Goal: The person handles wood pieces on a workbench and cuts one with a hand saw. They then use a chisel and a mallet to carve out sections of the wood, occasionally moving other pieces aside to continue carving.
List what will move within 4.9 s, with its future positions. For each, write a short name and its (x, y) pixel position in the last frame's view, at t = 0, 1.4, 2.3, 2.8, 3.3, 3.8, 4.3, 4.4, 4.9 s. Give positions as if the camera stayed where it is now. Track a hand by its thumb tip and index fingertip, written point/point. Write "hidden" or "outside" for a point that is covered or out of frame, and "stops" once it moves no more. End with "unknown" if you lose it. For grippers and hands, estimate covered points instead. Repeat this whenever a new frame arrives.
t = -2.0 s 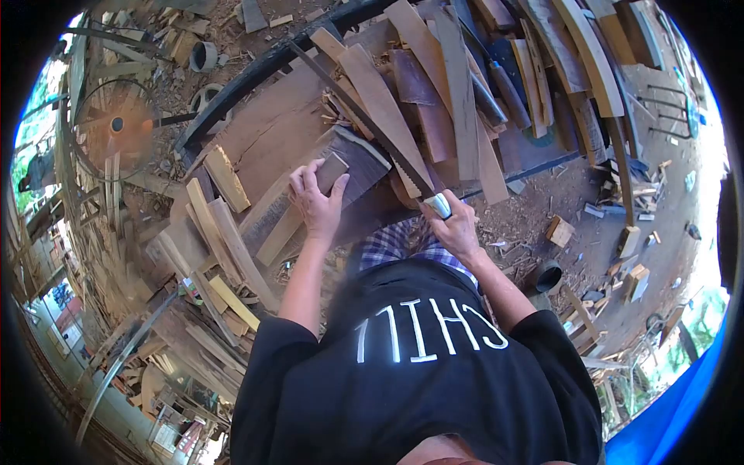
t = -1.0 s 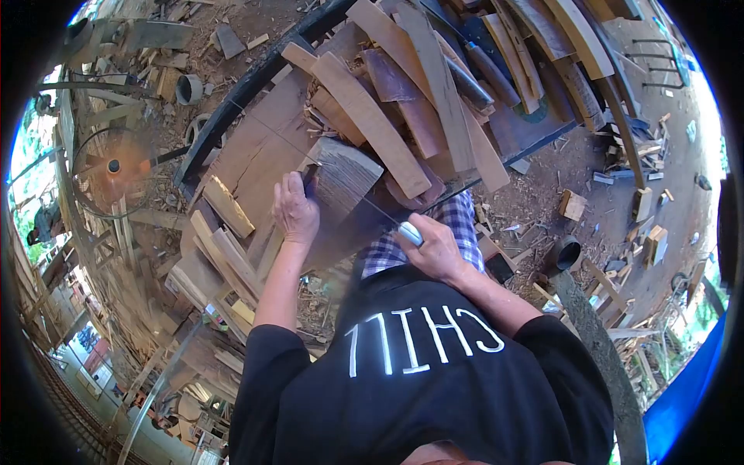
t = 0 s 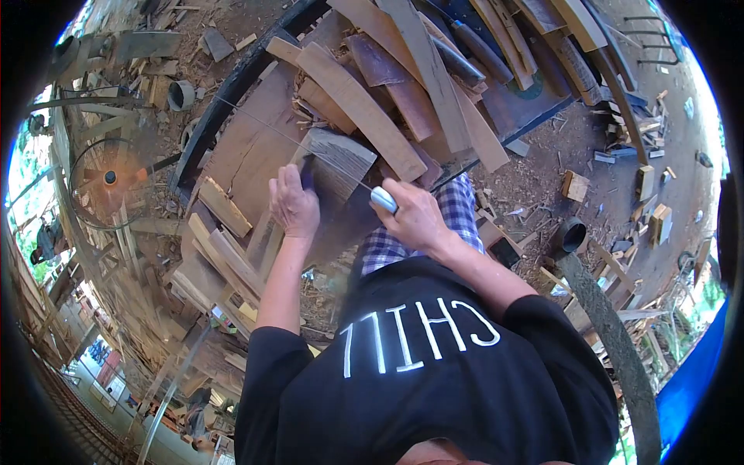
hand saw with blue blade: (325, 163) (323, 160) (482, 68) (486, 5) outside stops
thin flat wood strip: (273, 244) (272, 248) (277, 233) (285, 229) (288, 230) (301, 236) (297, 234) (297, 234) (302, 227)
left hand: (300, 184)/(298, 170) (307, 176)/(297, 172) (315, 153)/(301, 153) (321, 139)/(307, 141) (334, 168)/(304, 159) (342, 178)/(323, 168) (331, 168)/(318, 164) (337, 171)/(316, 165) (324, 214)/(296, 207)
right hand: (375, 202)/(387, 195) (372, 206)/(386, 199) (503, 159)/(511, 164) (522, 82)/(543, 64) (516, 86)/(530, 58) (482, 56)/(490, 39) (499, 74)/(502, 53) (502, 77)/(504, 57) (456, 103)/(462, 100)

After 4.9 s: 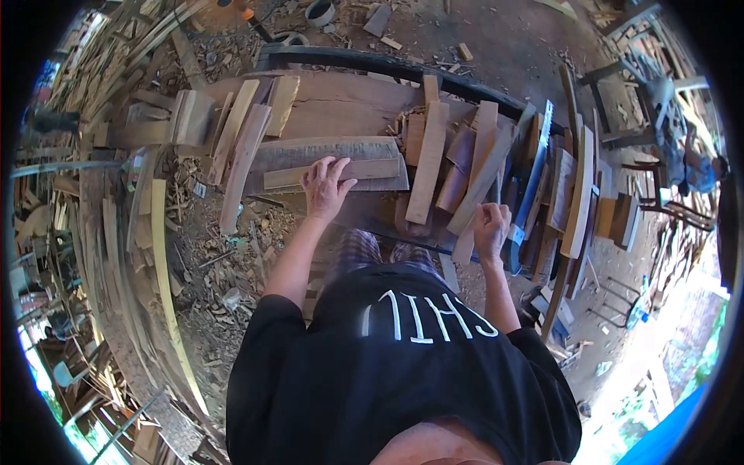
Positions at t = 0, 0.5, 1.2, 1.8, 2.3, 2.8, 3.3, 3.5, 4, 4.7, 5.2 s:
thick curved pale wood piece: (580, 192) (580, 192) (580, 192) (580, 192) (580, 192) (581, 192) (588, 183) (604, 207) (580, 191) (576, 182) (551, 167)
wide chisel with brown wooden handle: (513, 193) (514, 186) (515, 195) (463, 233) (470, 239) (459, 223) (372, 136) (362, 134) (348, 139) (348, 141) (354, 141)
left hand: (354, 183)/(347, 160) (346, 184)/(342, 162) (372, 194)/(372, 172) (457, 243)/(480, 231) (462, 240)/(485, 235) (450, 227)/(475, 219) (393, 126)/(382, 128) (383, 118)/(371, 123) (371, 124)/(364, 135) (376, 128)/(367, 137) (382, 128)/(374, 139)
right hand: (481, 208)/(485, 210) (507, 191)/(515, 194) (513, 197)/(510, 207) (491, 223)/(489, 216) (494, 190)/(504, 192) (570, 218)/(584, 221) (575, 214)/(582, 219) (589, 227)/(587, 220) (539, 231)/(540, 215) (530, 228)/(538, 210) (519, 221)/(534, 203)

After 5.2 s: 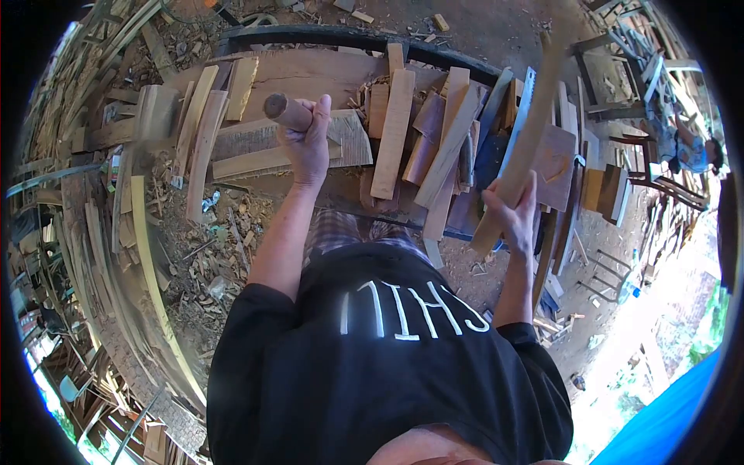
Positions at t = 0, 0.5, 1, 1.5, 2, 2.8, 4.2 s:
thick curved pale wood piece: (529, 134) (297, 33) (332, 35) (357, 51) (370, 58) (315, 30) (395, 68)
left hand: (324, 99)/(317, 112) (326, 109)/(318, 120) (316, 105)/(305, 114) (324, 111)/(313, 118) (323, 110)/(313, 119) (333, 110)/(324, 122) (313, 104)/(302, 114)
right hand: (489, 193)/(508, 172) (399, 162)/(436, 93) (421, 149)/(445, 73) (425, 167)/(452, 112) (424, 175)/(453, 121) (422, 153)/(455, 79) (433, 169)/(458, 128)

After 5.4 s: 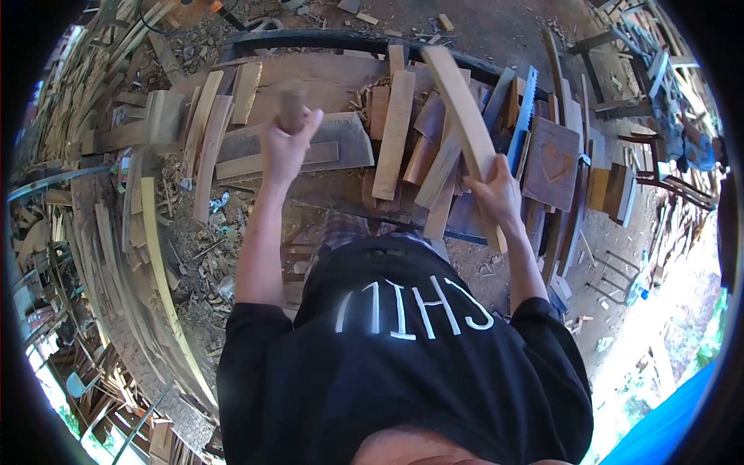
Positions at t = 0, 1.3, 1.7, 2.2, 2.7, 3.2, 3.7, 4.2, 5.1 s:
thick curved pale wood piece: (470, 130) (500, 145) (482, 144) (488, 147) (486, 147) (471, 145) (487, 142) (502, 150) (502, 150)
wide chisel with brown wooden handle: (292, 114) (274, 125) (288, 135) (292, 134) (295, 139) (308, 144) (324, 152) (331, 164) (344, 181)
left hand: (320, 114)/(310, 124) (302, 112)/(295, 125) (315, 111)/(308, 128) (316, 110)/(310, 125) (318, 113)/(311, 127) (277, 109)/(286, 135) (284, 112)/(295, 136) (285, 122)/(294, 149) (324, 142)/(333, 160)
right hand: (470, 180)/(492, 166) (479, 192)/(496, 186) (464, 198)/(486, 184) (470, 204)/(489, 189) (468, 202)/(491, 188) (464, 197)/(489, 191) (459, 171)/(464, 168) (440, 180)/(431, 185) (464, 175)/(473, 174)

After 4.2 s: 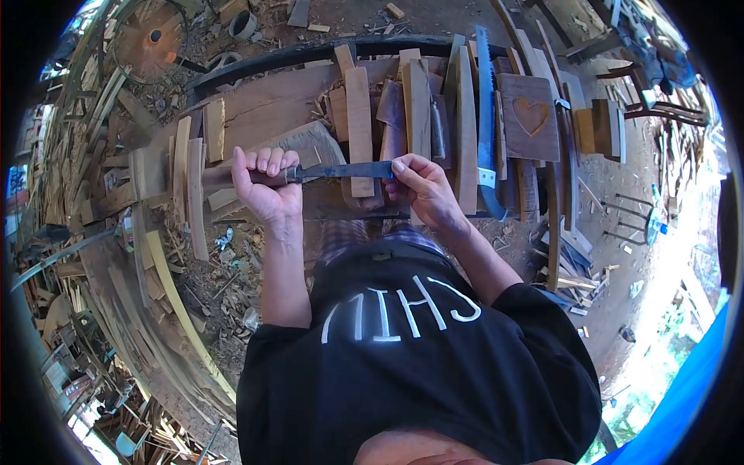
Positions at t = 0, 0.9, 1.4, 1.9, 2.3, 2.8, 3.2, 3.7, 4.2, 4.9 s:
thick curved pale wood piece: (466, 128) (466, 128) (466, 128) (466, 128) (466, 128) (473, 105) (468, 103) (488, 133) (469, 152) (491, 177)
wide chisel with brown wooden handle: (286, 176) (307, 189) (374, 141) (447, 90) (434, 111) stops
chisel with dark worn handle: (437, 130) (439, 129) (453, 130) (491, 182) (480, 177) (384, 157) (298, 145) (252, 158) (273, 164) (424, 185)
left hand: (234, 150)/(249, 171) (275, 157)/(290, 172) (373, 119)/(368, 122) (455, 116)/(442, 87) (462, 168)/(489, 146) (391, 156)/(382, 151) (306, 128)/(308, 136) (243, 131)/(246, 143) (291, 143)/(285, 147) (474, 221)/(480, 141)
right hand: (398, 161)/(392, 169) (434, 151)/(444, 148) (448, 141)/(444, 153) (490, 193)/(479, 195) (484, 193)/(476, 201) (466, 166)/(484, 160) (460, 163)/(479, 155) (475, 177)/(492, 170) (474, 173)/(474, 165) (505, 153)/(452, 134)

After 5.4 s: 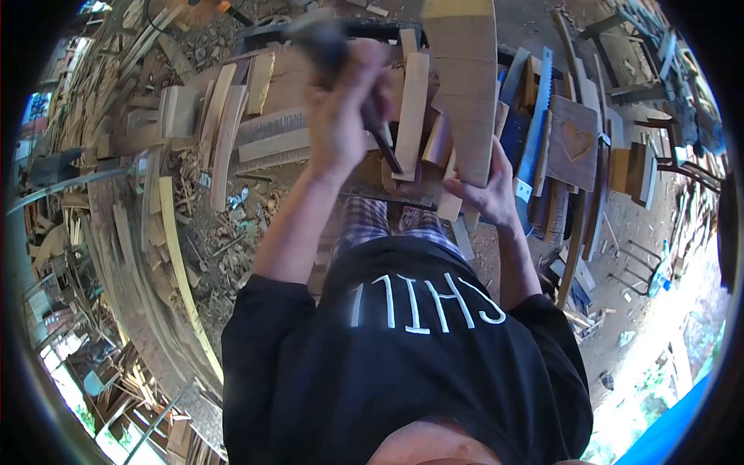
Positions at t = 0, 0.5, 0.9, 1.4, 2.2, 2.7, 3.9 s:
thick curved pale wood piece: (467, 93) (501, 148) (514, 151) (512, 152) (524, 154) (524, 157) (434, 170)
chisel with dark worn handle: (352, 87) (313, 99) (314, 105) (302, 119) (303, 122) (303, 126) (300, 133)
left hand: (368, 52)/(376, 66) (319, 71)/(316, 77) (307, 79)/(300, 84) (304, 92)/(297, 101) (300, 96)/(293, 102) (286, 101)/(285, 109) (267, 118)/(277, 130)
right hand: (444, 187)/(463, 134) (469, 212)/(486, 182) (476, 212)/(494, 185) (475, 214)/(491, 195) (484, 217)/(500, 188) (485, 218)/(501, 189) (438, 219)/(459, 206)

